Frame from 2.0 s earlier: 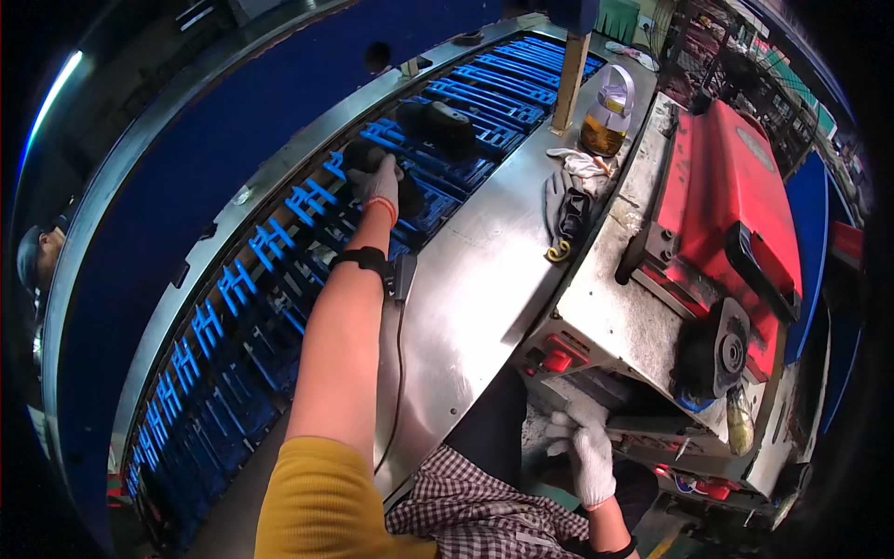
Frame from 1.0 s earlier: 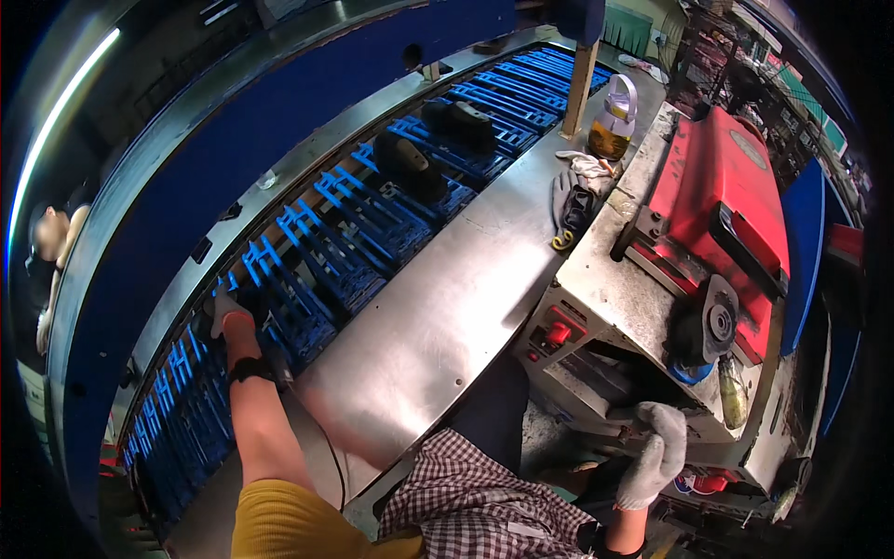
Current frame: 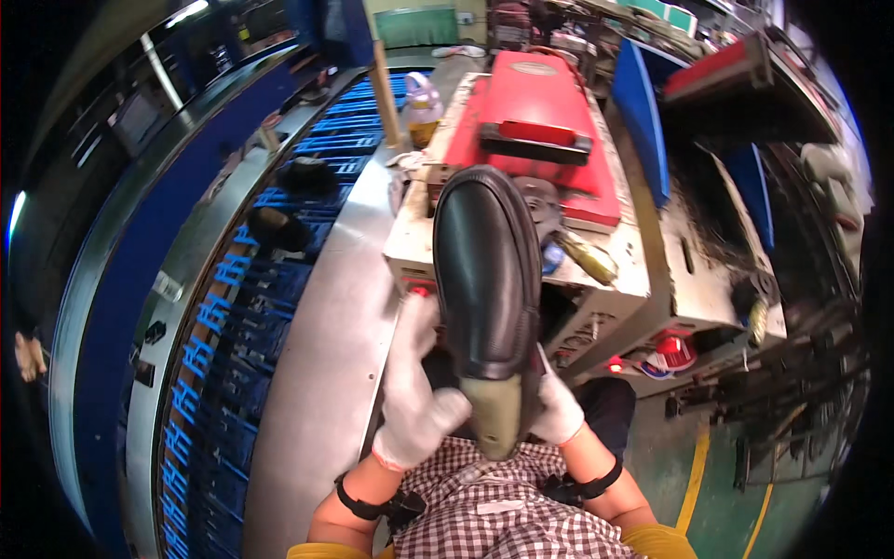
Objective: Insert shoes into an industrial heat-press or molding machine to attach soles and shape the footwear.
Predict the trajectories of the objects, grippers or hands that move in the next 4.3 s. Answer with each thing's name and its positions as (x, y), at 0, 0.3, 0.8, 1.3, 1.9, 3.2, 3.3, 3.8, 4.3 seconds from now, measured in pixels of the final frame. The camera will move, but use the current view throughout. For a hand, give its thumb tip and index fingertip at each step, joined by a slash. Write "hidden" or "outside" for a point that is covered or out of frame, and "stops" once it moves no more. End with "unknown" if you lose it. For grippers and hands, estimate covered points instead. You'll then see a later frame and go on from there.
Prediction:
black shoe on a green last: (489, 300) (570, 379) (644, 388) (769, 224) (726, 199) hidden hidden hidden hidden
red press lid with black handle: (740, 95) (740, 95) (740, 95) (740, 95) (742, 100) (718, 183) (718, 179) stops
black cam latch with tape-wrapped handle: (559, 235) (559, 235) (559, 235) (559, 235) (559, 235) (559, 235) (559, 235) (559, 235) (532, 231)
left hand: (472, 398)/(408, 292) (572, 363)/(560, 278) (672, 360)/(669, 280) (750, 138)/(726, 87) (778, 37)/(766, 42) (710, 245)/(717, 211) (710, 241)/(710, 205) (566, 169)/(552, 153) (584, 173)/(555, 163)
right hand: (548, 377)/(498, 322) (602, 428)/(563, 389) (652, 450)/(621, 410) (792, 219)/(771, 206) (720, 225)/(726, 186) (790, 322)/(796, 306) (793, 301)/(799, 287) (613, 256)/(608, 209) (503, 268)/(500, 242)

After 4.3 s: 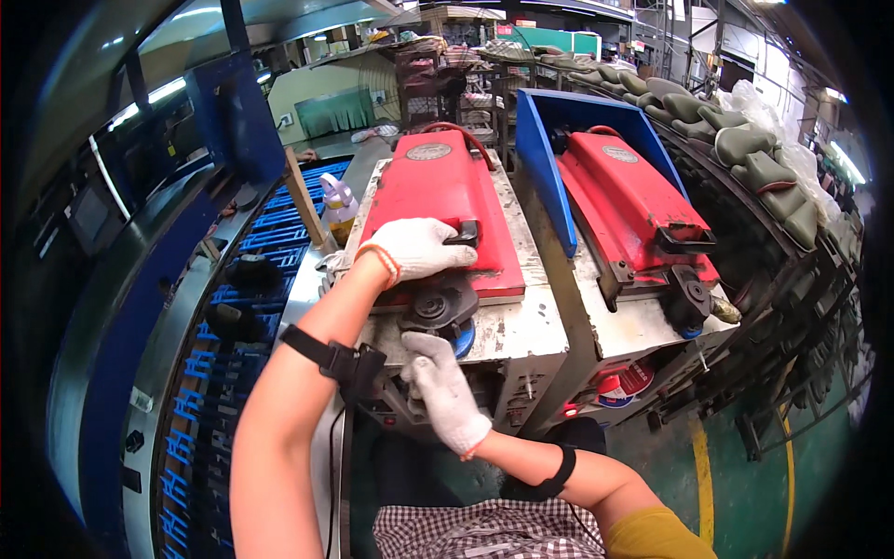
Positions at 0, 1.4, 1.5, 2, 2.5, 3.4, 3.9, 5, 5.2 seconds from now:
black shoe on a green last: hidden (453, 227) (458, 259) (397, 461) (393, 472) (376, 480) (371, 483) (359, 484) (359, 484)
red press lid with black handle: (436, 203) (441, 107) stops
black cam latch with tape-wrapped handle: (433, 321) (414, 333) stops
left hand: (473, 253)/(449, 247) (305, 247)/(284, 209) (289, 284)/(286, 253) (384, 459)/(351, 399) (381, 468)/(345, 419) (323, 446)/(323, 437) (292, 447)/(310, 431) stops
right hand: (411, 362)/(408, 337) (511, 199)/(482, 210) (545, 240)/(508, 232) (463, 453)/(436, 456) (450, 456)/(424, 475) (463, 458)/(442, 459) (457, 459)/(439, 464) (437, 462)/(421, 467) (436, 460)/(422, 465)

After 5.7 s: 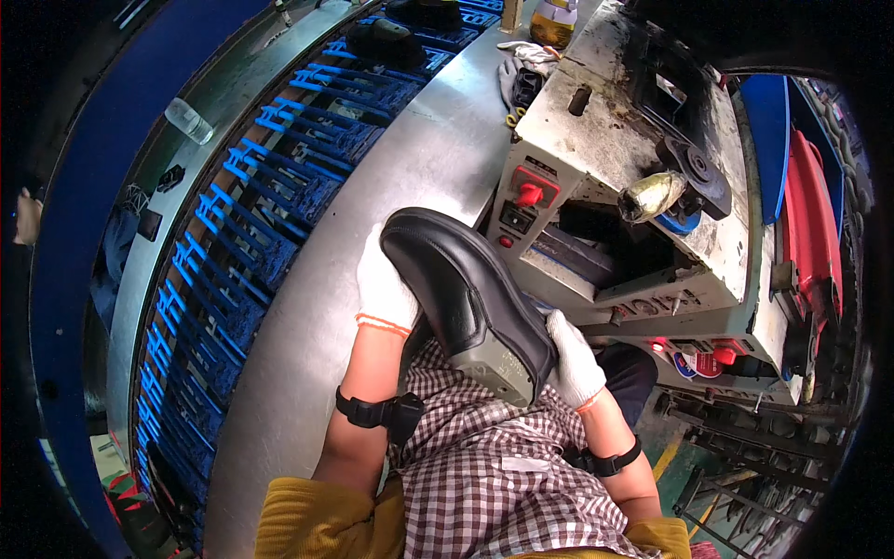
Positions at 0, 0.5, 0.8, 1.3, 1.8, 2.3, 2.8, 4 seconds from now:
black shoe on a green last: (467, 305) (466, 256) (472, 254) (436, 223) (366, 108) (337, 81) (352, 64) (352, 64)
left hand: (379, 225)/(404, 217) (373, 216)/(364, 180) (400, 222)/(381, 173) (473, 273)/(429, 232) (365, 91)/(363, 90) (359, 72)/(315, 87) (377, 144)/(330, 115) (210, 186)/(181, 207)
right hand: (552, 312)/(523, 307) (474, 356)/(464, 309) (510, 305)/(478, 297) (529, 255)/(486, 253) (533, 272)/(515, 253) (561, 308)/(547, 295) (686, 281)/(690, 256) (711, 233)/(725, 216)

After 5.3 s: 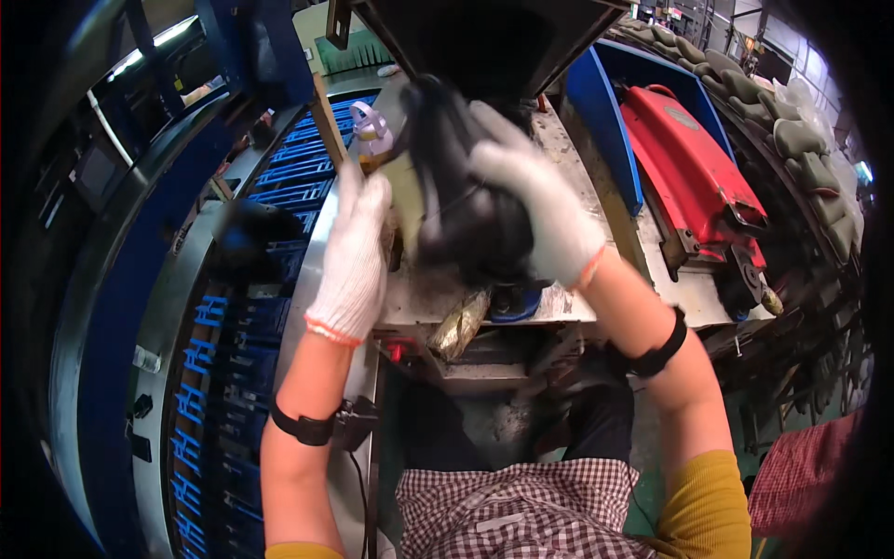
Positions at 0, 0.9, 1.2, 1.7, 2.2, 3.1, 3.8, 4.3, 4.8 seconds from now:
black shoe on a green last: hidden hidden hidden hidden hidden (717, 193) (752, 233) (628, 383) (574, 427)
black shoe on a green last: (450, 184) (500, 144) hidden hidden hidden hidden hidden hidden hidden
red press lid with black handle: (482, 35) (498, 37) (495, 141) (484, 150) (482, 158) stops
red press lid with black handle: (687, 170) (687, 170) (687, 170) (687, 170) (687, 170) (776, 102) (765, 101) (771, 158) (771, 158)
black cam latch with tape-wrapped handle: (479, 298) (479, 298) (479, 298) (506, 291) (537, 275) stops
left hand: (358, 181)/(380, 167) outside (567, 127)/(523, 145) (539, 201)/(510, 195) (627, 188)/(622, 163) (768, 78)/(770, 46) (745, 114)/(700, 61) (623, 344)/(619, 281) (552, 402)/(563, 358)
right hand: (478, 157)/(459, 121) (572, 260)/(553, 237) (482, 361)/(446, 351) (528, 311)/(494, 318) (773, 294)/(770, 286) (717, 180)/(713, 169) (782, 228)/(751, 216) (629, 396)/(581, 396) (579, 430)/(556, 426)

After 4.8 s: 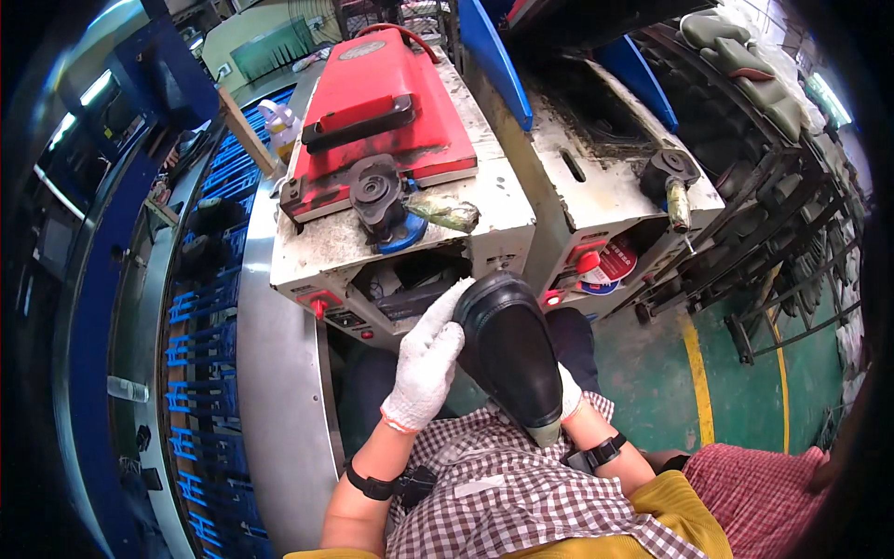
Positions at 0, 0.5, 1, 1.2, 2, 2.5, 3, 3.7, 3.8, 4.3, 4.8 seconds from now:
black shoe on a green last: (510, 352) (496, 360) (516, 349) (516, 350) (481, 361) (469, 366) (432, 377) (440, 378) (444, 378) (455, 376) (446, 375)
left hand: (456, 322)/(461, 277) (438, 327)/(450, 290) (458, 329)/(459, 283) (460, 332)/(458, 285) (414, 323)/(416, 295) (407, 329)/(412, 304) (381, 331)/(420, 315) (417, 355)/(409, 321) (426, 356)/(411, 324) (406, 335)/(414, 332) (392, 334)/(403, 329)
right hand: (529, 358)/(504, 358) (531, 368)/(506, 368) (534, 359)/(488, 379) (536, 361)/(488, 379) (520, 364)/(470, 386) (516, 365)/(469, 387) (485, 399)/(467, 363) (507, 389)/(476, 380) (508, 389)/(476, 382) (506, 386)/(480, 388) (503, 378)/(476, 388)

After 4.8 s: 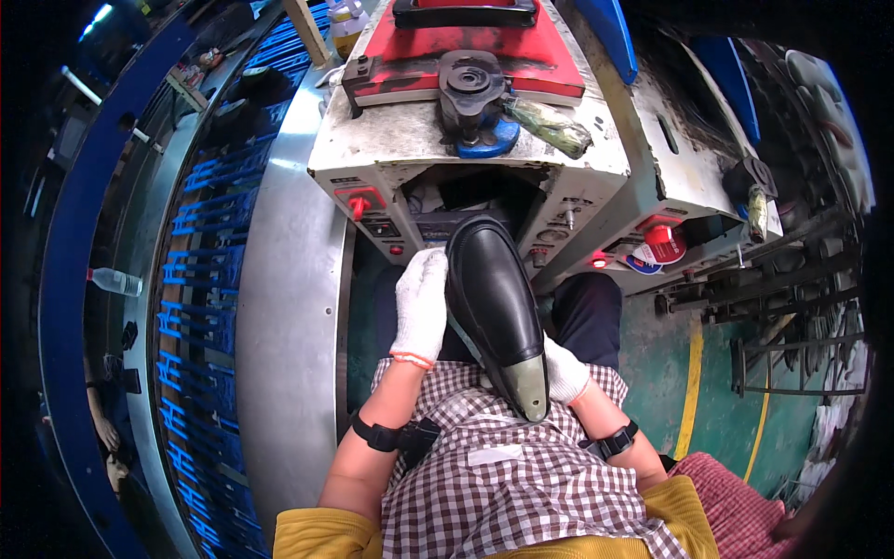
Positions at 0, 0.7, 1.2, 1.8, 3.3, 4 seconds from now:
black shoe on a green last: (496, 314) (330, 270) (213, 203) (209, 187) (199, 184) (199, 184)
left hand: (435, 254)/(446, 252) (403, 363)/(363, 294) (217, 197)/(227, 199) (235, 175)/(216, 187) (301, 283)/(283, 260) (299, 286)/(285, 268)
right hand: (535, 331)/(503, 334) (425, 290)/(406, 270) (470, 287)/(454, 257) (502, 273)/(494, 254) (554, 117)/(533, 101) (554, 120)/(535, 100)

